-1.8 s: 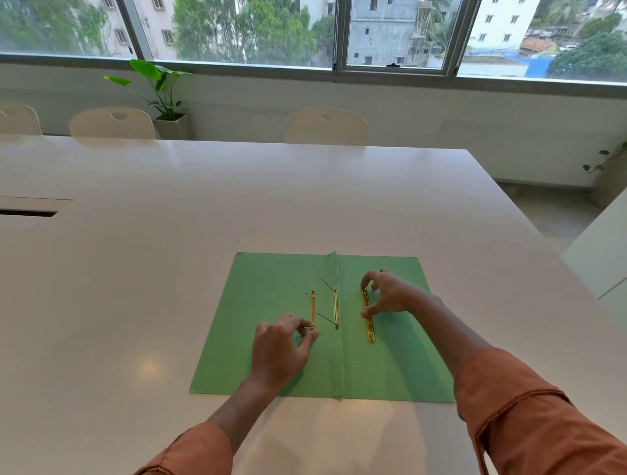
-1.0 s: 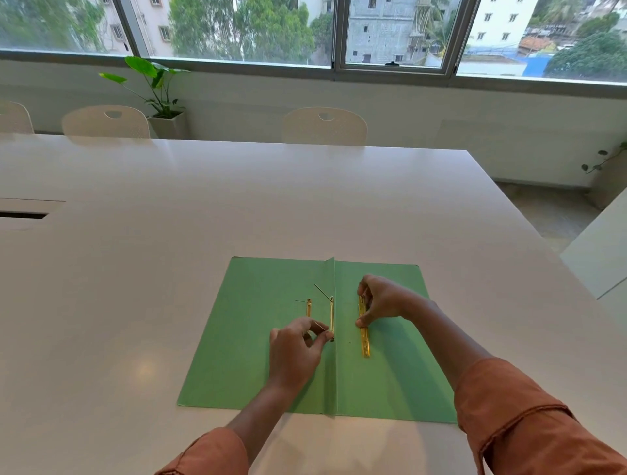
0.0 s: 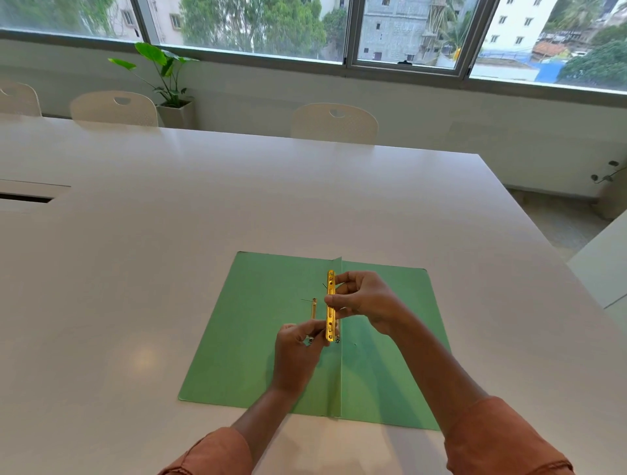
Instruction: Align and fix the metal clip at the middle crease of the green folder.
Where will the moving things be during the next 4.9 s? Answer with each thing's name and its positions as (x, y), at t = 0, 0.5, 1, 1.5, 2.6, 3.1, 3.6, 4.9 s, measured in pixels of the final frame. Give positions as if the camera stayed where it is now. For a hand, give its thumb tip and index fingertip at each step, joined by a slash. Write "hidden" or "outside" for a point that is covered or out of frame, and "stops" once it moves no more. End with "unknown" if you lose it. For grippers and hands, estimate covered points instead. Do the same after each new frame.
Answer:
left hand: (330, 333)/(334, 326) (328, 330)/(333, 321) (310, 301)/(310, 292) (329, 296)/(331, 291) stops

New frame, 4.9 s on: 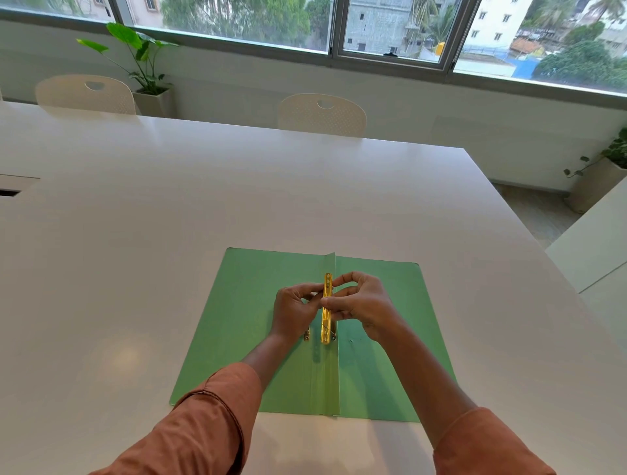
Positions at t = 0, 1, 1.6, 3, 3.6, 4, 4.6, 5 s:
gold metal clip bar: (326, 308) (333, 320) stops
left hand: (323, 297)/(326, 285) (328, 338)/(332, 304) (339, 349)/(337, 302) stops
right hand: (321, 302)/(333, 287) (329, 315)/(341, 305) (345, 304)/(344, 297) (334, 296)/(338, 286) (335, 295)/(342, 286) (336, 298)/(344, 286) (335, 299)/(341, 284) (340, 296)/(337, 284)

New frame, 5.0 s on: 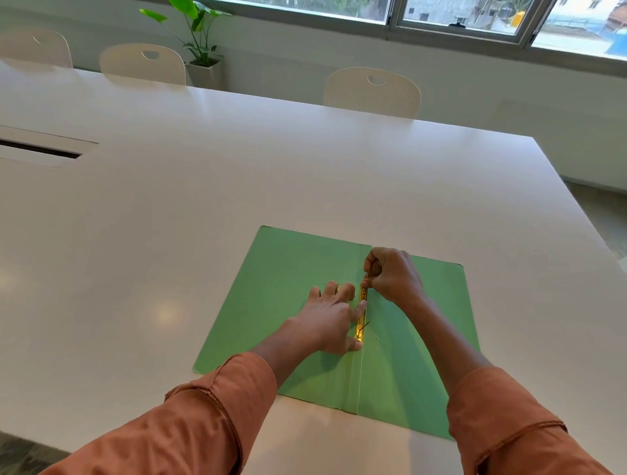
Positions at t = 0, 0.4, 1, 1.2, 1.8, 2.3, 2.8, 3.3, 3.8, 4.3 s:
right hand: (369, 289)/(368, 275) (368, 290)/(368, 275) (362, 288)/(361, 273) (364, 287)/(365, 271) (362, 283)/(373, 277) (363, 286)/(372, 271) (357, 339)/(357, 320) (375, 337)/(372, 332) (365, 349)/(360, 348) (364, 351)/(362, 365)

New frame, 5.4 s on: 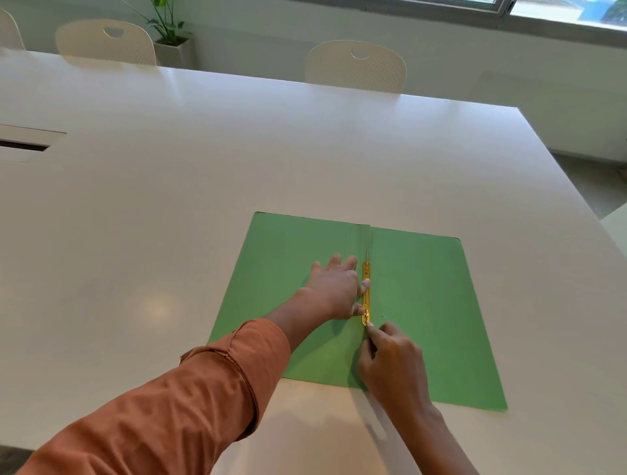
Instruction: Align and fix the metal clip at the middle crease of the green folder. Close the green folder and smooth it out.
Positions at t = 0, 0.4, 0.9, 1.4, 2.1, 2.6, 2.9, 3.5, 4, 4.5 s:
green paper folder: (358, 298) (358, 298) (358, 298) (358, 298) (358, 298) (358, 298) (358, 298) (347, 305) (386, 303) (427, 301)
left hand: (363, 309)/(365, 280) (365, 310)/(367, 280) (295, 303)/(261, 287) (264, 298)/(217, 296) (259, 280)/(234, 293) (273, 265)/(252, 224) (275, 256)/(254, 209) (258, 200)/(224, 193) (296, 228)/(353, 252) (403, 314)/(367, 277)
right hand: (369, 343)/(367, 346) (366, 341)/(365, 344) (362, 323)/(374, 315) (369, 326)/(371, 315) (369, 328)/(370, 322) (369, 329)/(369, 318) (370, 329)/(371, 317) (369, 331)/(371, 317) (388, 321)/(387, 314) (515, 289)/(488, 296)

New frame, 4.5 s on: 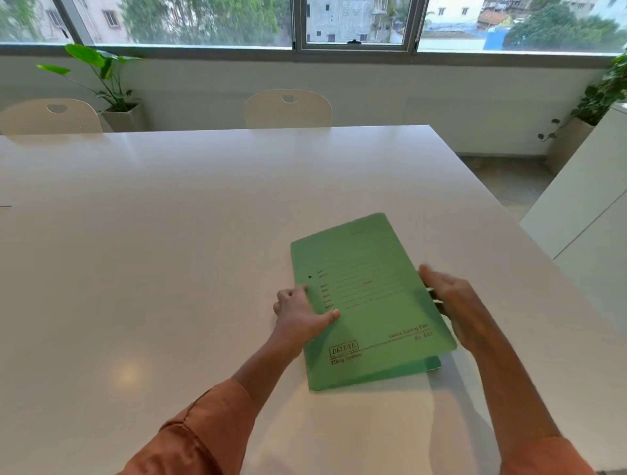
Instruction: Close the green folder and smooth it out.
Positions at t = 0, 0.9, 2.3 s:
green paper folder: (364, 299) (352, 280) (193, 233)
left hand: (339, 312)/(307, 287) (320, 296)/(300, 259) (171, 249)/(156, 233)
right hand: (418, 270)/(406, 282) (391, 308)/(415, 286) (233, 267)/(248, 261)

